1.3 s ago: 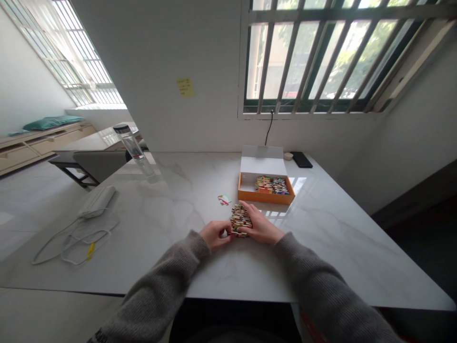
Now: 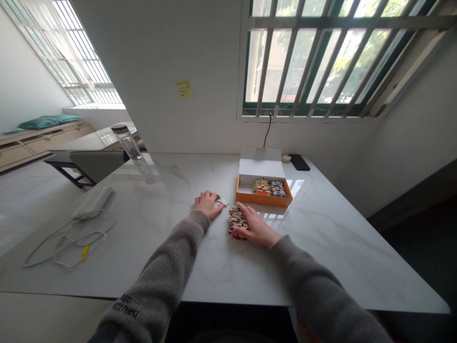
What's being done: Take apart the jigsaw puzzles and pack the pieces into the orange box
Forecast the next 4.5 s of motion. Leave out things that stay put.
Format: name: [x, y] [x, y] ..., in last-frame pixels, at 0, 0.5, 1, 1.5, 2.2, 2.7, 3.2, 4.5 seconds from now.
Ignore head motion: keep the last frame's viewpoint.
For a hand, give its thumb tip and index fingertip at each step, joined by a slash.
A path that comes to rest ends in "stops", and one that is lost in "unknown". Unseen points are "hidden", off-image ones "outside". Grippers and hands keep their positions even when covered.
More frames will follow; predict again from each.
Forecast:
stack of puzzle pieces: [238, 222] [237, 223] [239, 220] [238, 221] [236, 221] [238, 223] [238, 221] [247, 178]
green and red puzzle piece: [222, 201] [221, 206] [230, 242] hidden hidden hidden hidden hidden
left hand: [223, 205]/[218, 198] [219, 204]/[222, 199] [233, 239]/[246, 232] [235, 234]/[238, 225] [238, 235]/[237, 204] [241, 239]/[239, 207] [243, 243]/[235, 203] [226, 216]/[224, 199]
right hand: [235, 229]/[236, 202] [236, 228]/[236, 202] [237, 228]/[237, 202] [236, 228]/[236, 203] [238, 220]/[237, 201] [246, 210]/[240, 201] [240, 238]/[234, 199] [249, 187]/[242, 163]

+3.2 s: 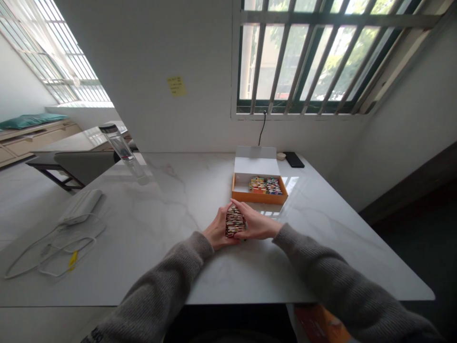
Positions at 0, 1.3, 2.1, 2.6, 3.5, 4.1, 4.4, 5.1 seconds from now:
stack of puzzle pieces: [235, 220] [243, 176] [240, 182] [243, 184] [245, 184] stops
left hand: [240, 242]/[232, 202] [222, 216]/[220, 198] [223, 218]/[225, 205] [225, 222]/[229, 210] [241, 188]/[243, 181] [250, 195]/[253, 194] [247, 194]/[250, 194] [246, 192]/[254, 190]
right hand: [237, 237]/[230, 198] [245, 185]/[238, 161] [243, 192]/[235, 176] [245, 178]/[241, 170] [257, 197]/[250, 192] [259, 201]/[251, 184] stops

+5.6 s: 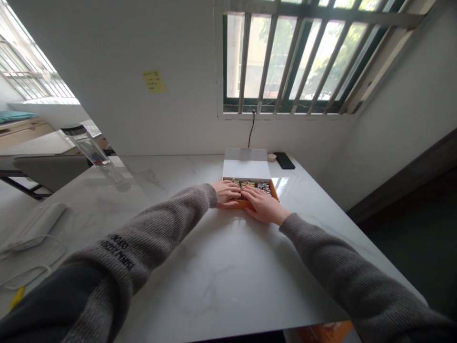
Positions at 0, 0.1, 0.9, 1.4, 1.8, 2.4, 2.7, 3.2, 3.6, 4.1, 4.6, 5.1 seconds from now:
orange puzzle box: [248, 193] [248, 193] [248, 193] [248, 193] [248, 194] [228, 211] [225, 213] [226, 218] [225, 220] [225, 217] stops
stack of puzzle pieces: [235, 186] [235, 186] [231, 192] [232, 193] [232, 190] [210, 208] [206, 211] hidden hidden hidden hidden hidden
left hand: [238, 203]/[241, 200] [238, 202]/[240, 201] [237, 194]/[240, 191] [237, 191]/[239, 186] [223, 177]/[222, 171] [201, 197]/[202, 189] [195, 200]/[194, 193] [195, 208]/[197, 201] [191, 231]/[196, 222] [187, 239]/[192, 224] [193, 241]/[193, 217] [191, 231]/[196, 210]
right hand: [247, 208]/[240, 193] [247, 208]/[239, 193] [248, 209]/[240, 193] [247, 209]/[239, 194] [274, 180]/[275, 168] [251, 197]/[249, 185] [248, 196]/[246, 187] [254, 202]/[246, 199] [253, 221]/[249, 209] [255, 234]/[251, 214] [248, 235]/[248, 213] [255, 233]/[245, 212]

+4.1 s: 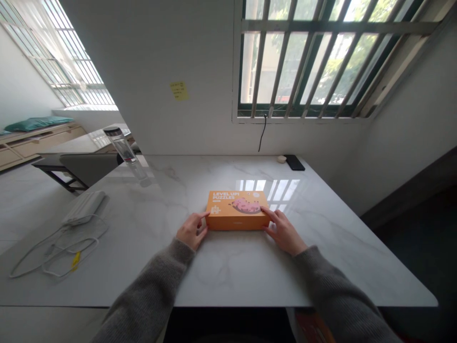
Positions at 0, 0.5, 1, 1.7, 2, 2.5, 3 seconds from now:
orange puzzle box: [238, 210] [238, 208] [237, 207] [238, 208] [238, 208] [237, 206] [234, 200]
left hand: [205, 226]/[209, 213] [209, 228]/[211, 206] [207, 220]/[213, 201] [216, 222]/[220, 206] [216, 224]/[218, 205] [212, 215]/[216, 198] [216, 210]/[214, 190]
right hand: [266, 225]/[262, 208] [259, 226]/[259, 207] [265, 225]/[257, 205] [243, 226]/[237, 206] [244, 222]/[233, 202] [242, 215]/[230, 196] [237, 205]/[229, 187]

